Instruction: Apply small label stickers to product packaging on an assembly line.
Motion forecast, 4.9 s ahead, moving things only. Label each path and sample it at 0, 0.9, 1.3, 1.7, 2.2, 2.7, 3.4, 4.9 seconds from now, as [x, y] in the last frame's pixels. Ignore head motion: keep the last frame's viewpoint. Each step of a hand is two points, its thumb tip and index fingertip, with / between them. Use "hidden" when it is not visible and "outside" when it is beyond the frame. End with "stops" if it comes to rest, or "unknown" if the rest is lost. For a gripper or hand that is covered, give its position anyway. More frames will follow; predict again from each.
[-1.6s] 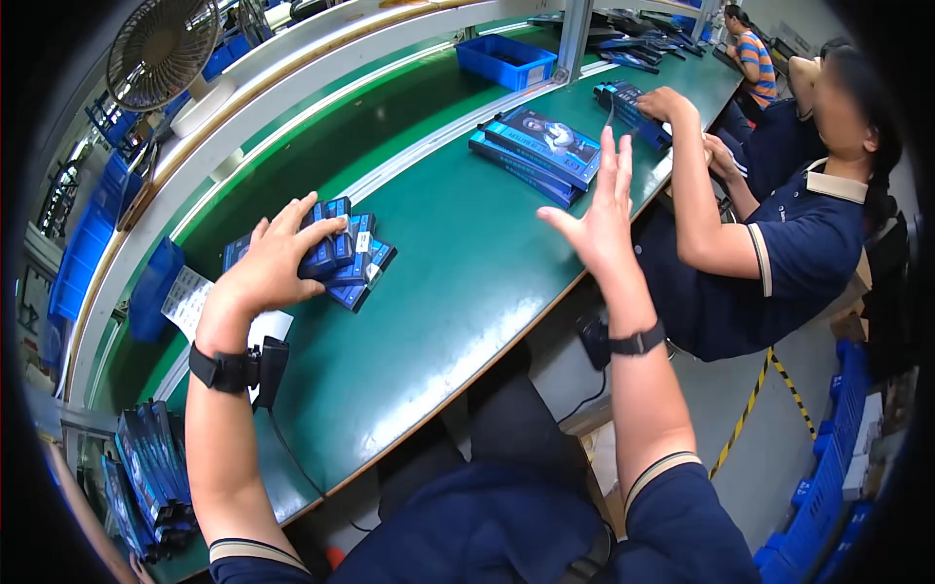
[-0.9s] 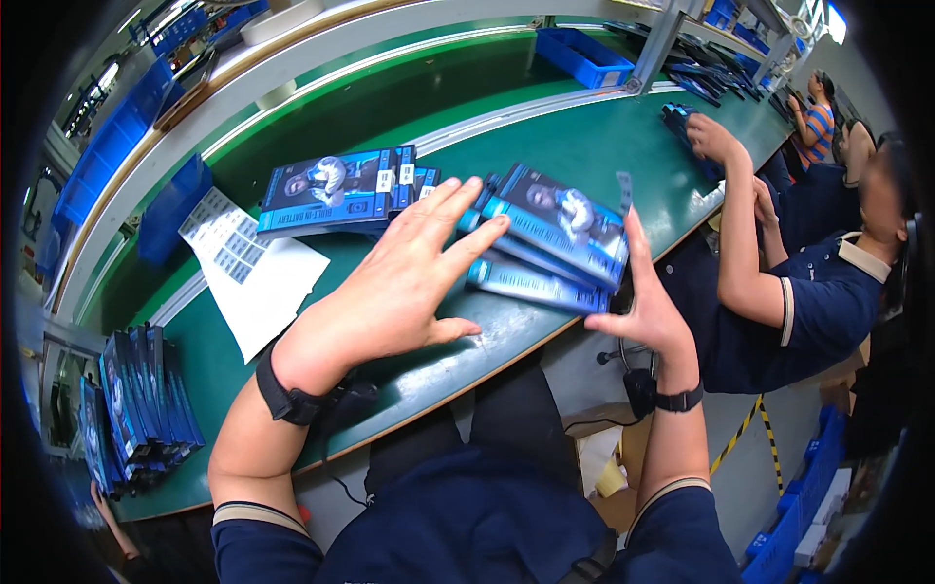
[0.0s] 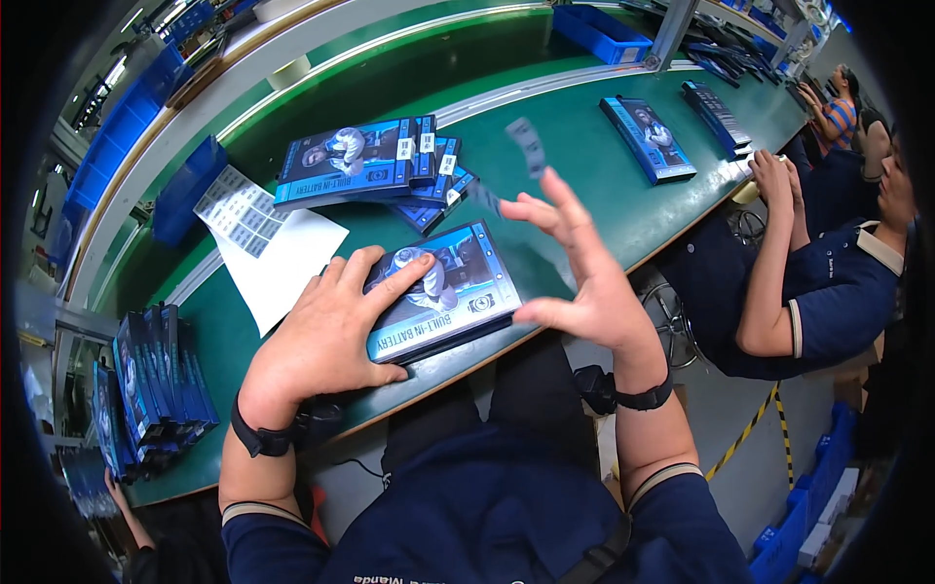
blue battery box: [438, 289] [441, 288] [441, 290] [448, 282] [481, 298] [357, 146] [354, 145] hidden
blue battery box: hidden hidden hidden hidden [354, 285] [354, 285] [427, 281] [352, 139]
small label sticker: [485, 199] [509, 256] [504, 260] [509, 260] [511, 306] [461, 224] [407, 139] hidden
small label sticker: [526, 147] [520, 168] [508, 181] [537, 155] [458, 183] [510, 261] [482, 252] [407, 132]
left hand: [394, 376]/[422, 259] [479, 336]/[473, 240] [476, 340]/[483, 249] [471, 342]/[499, 285] [480, 363]/[540, 273] [368, 195]/[424, 135] [453, 325]/[463, 246] [309, 152]/[317, 111]
right hand: [513, 311]/[537, 172] [527, 242]/[544, 184] [521, 246]/[532, 196] [530, 232]/[552, 184] [495, 264]/[477, 203] [527, 248]/[532, 243] [495, 238]/[504, 240] [497, 257]/[489, 228]

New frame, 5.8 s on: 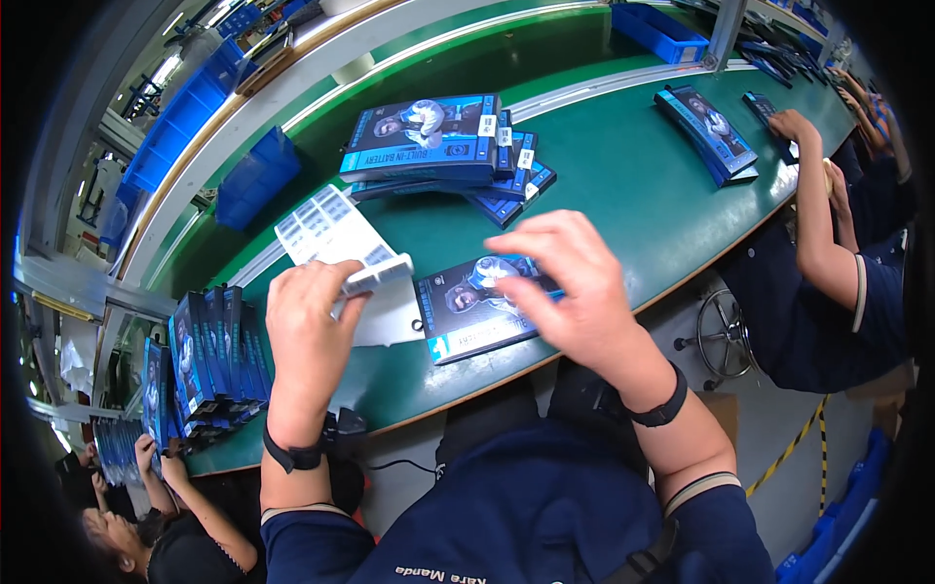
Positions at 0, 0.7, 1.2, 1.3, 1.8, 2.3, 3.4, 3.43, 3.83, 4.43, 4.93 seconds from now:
blue battery box: [479, 307] [479, 307] [479, 307] [479, 307] [479, 307] [479, 307] [479, 307] [479, 307] [479, 307] [520, 293] [513, 292]
white sheet of label stickers: [354, 263] [382, 269] [379, 271] [382, 272] [411, 292] [405, 293] [365, 254] [354, 253] stops
small label sticker: hidden hidden hidden hidden hidden hidden [574, 237] [577, 244] [575, 271] stops
small label sticker: hidden hidden hidden hidden hidden hidden [603, 136] [604, 147] [580, 172] [580, 180] [572, 183]
left hand: [356, 295]/[347, 267] [410, 278]/[404, 273] [395, 262]/[397, 256] [395, 261]/[399, 254] [416, 267]/[407, 279] [411, 260]/[421, 265] [355, 296]/[331, 246] [340, 291]/[314, 243] [494, 323]/[507, 250] [540, 339]/[546, 248] [538, 338]/[563, 271]
right hand: [507, 282]/[503, 247] [456, 276]/[449, 263] [468, 277]/[446, 258] [472, 277]/[451, 260] [478, 248]/[473, 193] [455, 282]/[422, 246] [594, 228]/[617, 154] [598, 234]/[620, 162] [590, 255]/[598, 188] [590, 251]/[592, 196] [585, 251]/[584, 198]

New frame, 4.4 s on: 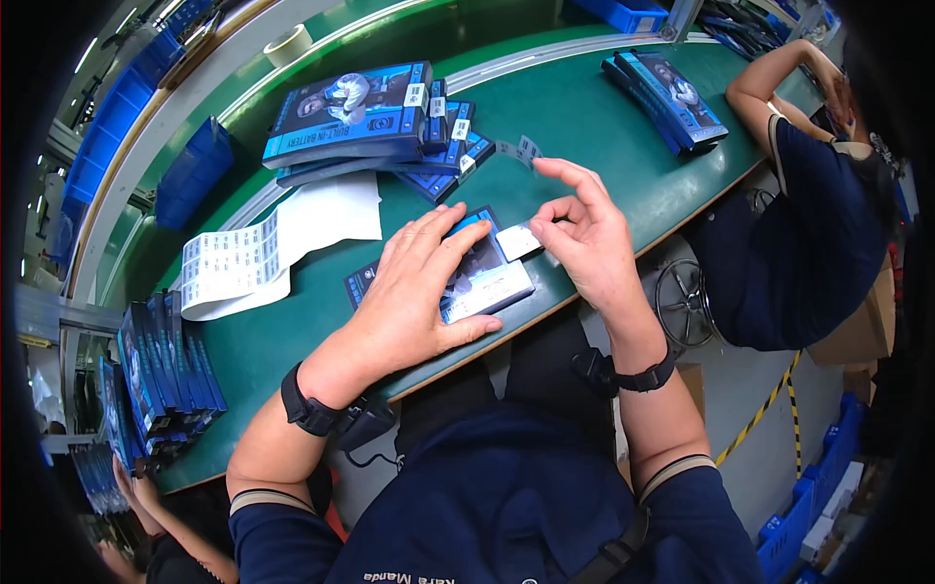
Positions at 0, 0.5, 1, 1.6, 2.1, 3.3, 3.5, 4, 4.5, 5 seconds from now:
blue battery box: [460, 274] [454, 274] [473, 276] [398, 75] [360, 85] stops
blue battery box: [673, 96] [673, 96] [673, 96] [673, 96] [668, 97] [447, 283] [454, 282] [454, 284] [454, 282] [495, 295]
blue battery box: hidden hidden hidden hidden [656, 110] hidden hidden hidden hidden [449, 277]
small label sticker: [517, 241] [514, 243] [513, 253] [456, 85] [429, 62] stops
small label sticker: hidden hidden [490, 160] hidden hidden [530, 237] [534, 249] [528, 256] [527, 258] [535, 281]
small label sticker: [522, 150] [513, 154] [521, 127] [662, 94] [720, 89] [553, 117] [558, 126] [540, 144] [535, 152] [513, 142]
left hand: [486, 323]/[485, 225] [484, 322]/[506, 249] [495, 340]/[516, 283] [391, 144]/[413, 57] [396, 134]/[431, 76] [410, 381]/[419, 235] [474, 369]/[465, 222] [493, 335]/[492, 235] [487, 342]/[515, 270] [524, 384]/[555, 274]
right hand: [535, 225]/[536, 167] [530, 226]/[527, 169] [526, 218]/[553, 139] [577, 172]/[674, 83] [662, 153]/[720, 97] [541, 286]/[568, 142] [556, 232]/[578, 149] [549, 241]/[563, 162] [548, 238]/[566, 168] [546, 239]/[530, 169]

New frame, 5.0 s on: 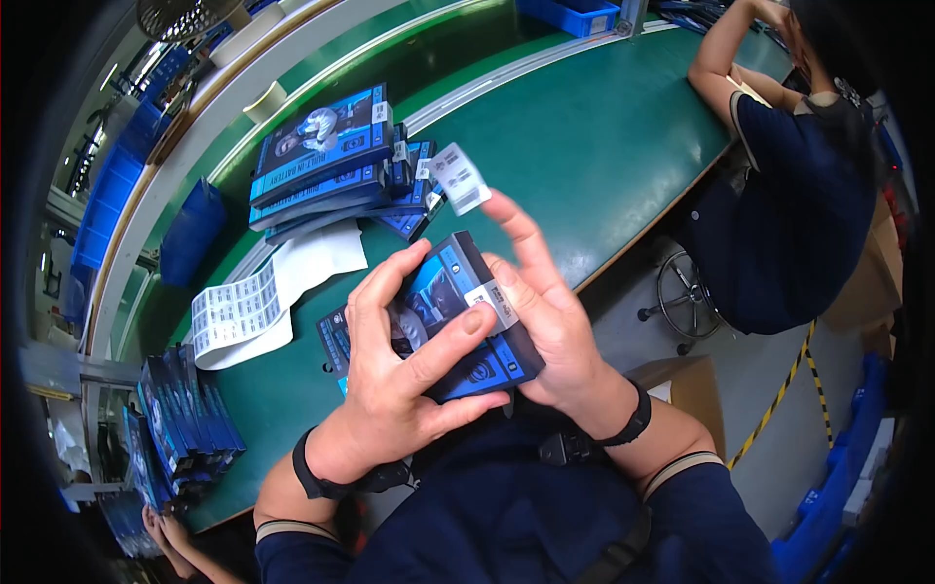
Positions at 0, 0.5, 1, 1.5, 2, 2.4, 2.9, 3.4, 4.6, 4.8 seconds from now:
blue battery box: [456, 324] [340, 136] [331, 124] [304, 134] [304, 134] [304, 134] [304, 134] hidden hidden hidden
blue battery box: [335, 343] [335, 343] [335, 343] [335, 343] [410, 315] [414, 311] [449, 312] [314, 85] [295, 125] [295, 125]
white sheet of label stickers: [273, 295] [273, 295] [273, 295] [273, 295] [273, 295] [273, 295] [273, 295] [273, 295] [270, 304] [265, 319]
small label sticker: [491, 307] [356, 124] [362, 93] [362, 92] [362, 92] [362, 92] [362, 92] hidden hidden hidden
small label sticker: [459, 178] [485, 170] [503, 271] [485, 279] [482, 277] [481, 273] [488, 294] [344, 61] [353, 79] [353, 79]
left hand: [504, 402]/[501, 300] [348, 197]/[366, 106] [339, 160]/[347, 79] [412, 300]/[412, 223] [459, 360]/[455, 266] [453, 357]/[471, 294] [487, 378]/[477, 277] [311, 134]/[362, 43] [276, 315]/[244, 268] [254, 331]/[242, 290]
right hand: [499, 265]/[482, 200] [498, 277]/[505, 191] [515, 250]/[522, 252] [496, 258]/[506, 259] [488, 257]/[499, 257] [491, 249]/[509, 235] [472, 269]/[424, 235] [479, 252]/[479, 202] [486, 265]/[469, 243] [468, 272]/[452, 243]

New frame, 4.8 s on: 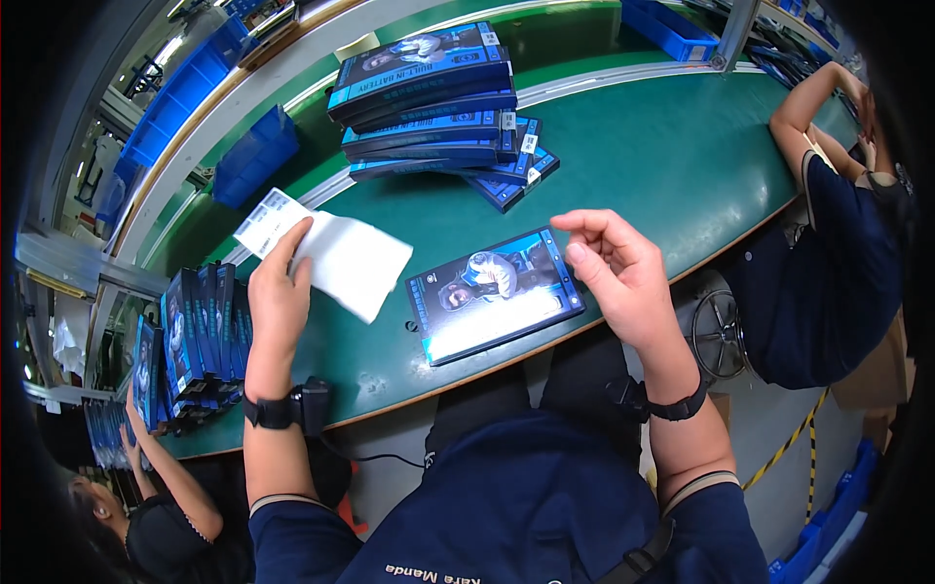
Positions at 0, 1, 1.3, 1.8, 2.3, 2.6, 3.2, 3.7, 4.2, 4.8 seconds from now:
blue battery box: [495, 293] [495, 293] [495, 293] [495, 293] [495, 293] [495, 293] [513, 284] [519, 282] [530, 272] [451, 40]
white sheet of label stickers: [324, 254] [381, 265] [380, 273] [382, 297] [353, 301] [320, 306] stops
small label sticker: hidden hidden hidden [425, 287] [543, 233] [575, 260] [574, 262] [582, 263] [557, 170] [494, 13]
left hand: [308, 264]/[306, 219] [396, 318]/[371, 280] [389, 297]/[377, 287] [380, 283]/[379, 284] [309, 239]/[301, 232] [375, 261]/[369, 205] [541, 335]/[556, 257] [537, 342]/[568, 288] [514, 333]/[572, 245] [437, 86]/[463, 22]
right hand: [563, 250]/[553, 219] [414, 292]/[403, 256] [425, 284]/[422, 273] [457, 283]/[423, 256] [568, 223]/[568, 221] [594, 242]/[593, 244] [588, 248]/[587, 249] [585, 239]/[584, 212] [530, 279]/[513, 220] [592, 51]/[568, 63]

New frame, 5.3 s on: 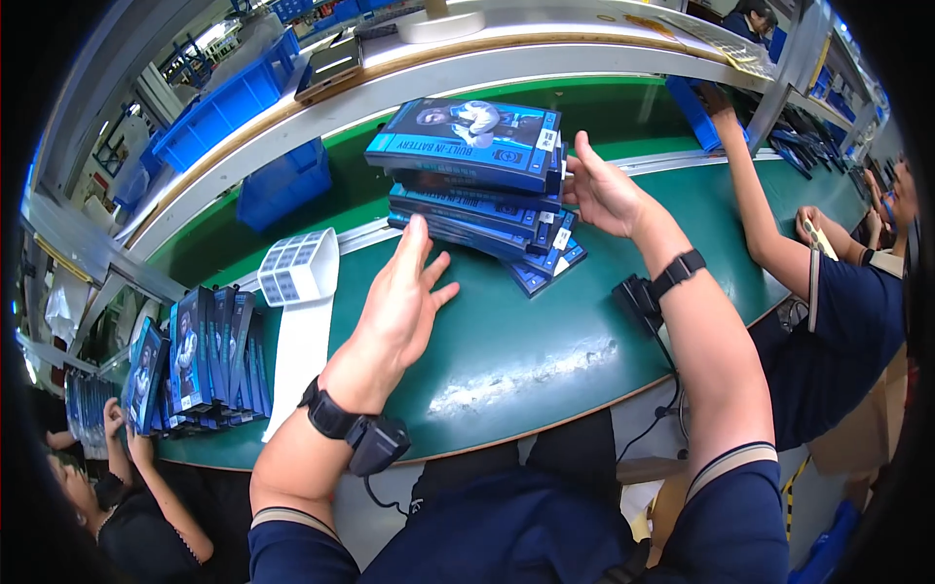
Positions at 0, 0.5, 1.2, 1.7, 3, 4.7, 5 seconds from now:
stack of blue battery boxes: [479, 193] [520, 202] [502, 202] [321, 294] [240, 339] stops
blue battery box: [467, 140] [518, 139] [482, 149] [294, 250] [225, 313] stops
white sheet of label stickers: [301, 314] [301, 314] [343, 371] [397, 562] [455, 377] [437, 386] [450, 383]
small label sticker: [546, 140] [538, 189] [485, 196] [296, 308] [233, 362] stops
left hand: [414, 220]/[412, 228] [456, 202]/[444, 195] [317, 358]/[343, 321] [389, 535]/[439, 512] [248, 413]/[219, 385] [182, 353]/[179, 334] [249, 524]/[230, 439]
right hand: [576, 128]/[531, 166] [623, 171]/[561, 189] [584, 177]/[540, 184] [387, 257]/[391, 227] [483, 368]/[471, 313] [478, 388]/[460, 335] [477, 376]/[466, 321]

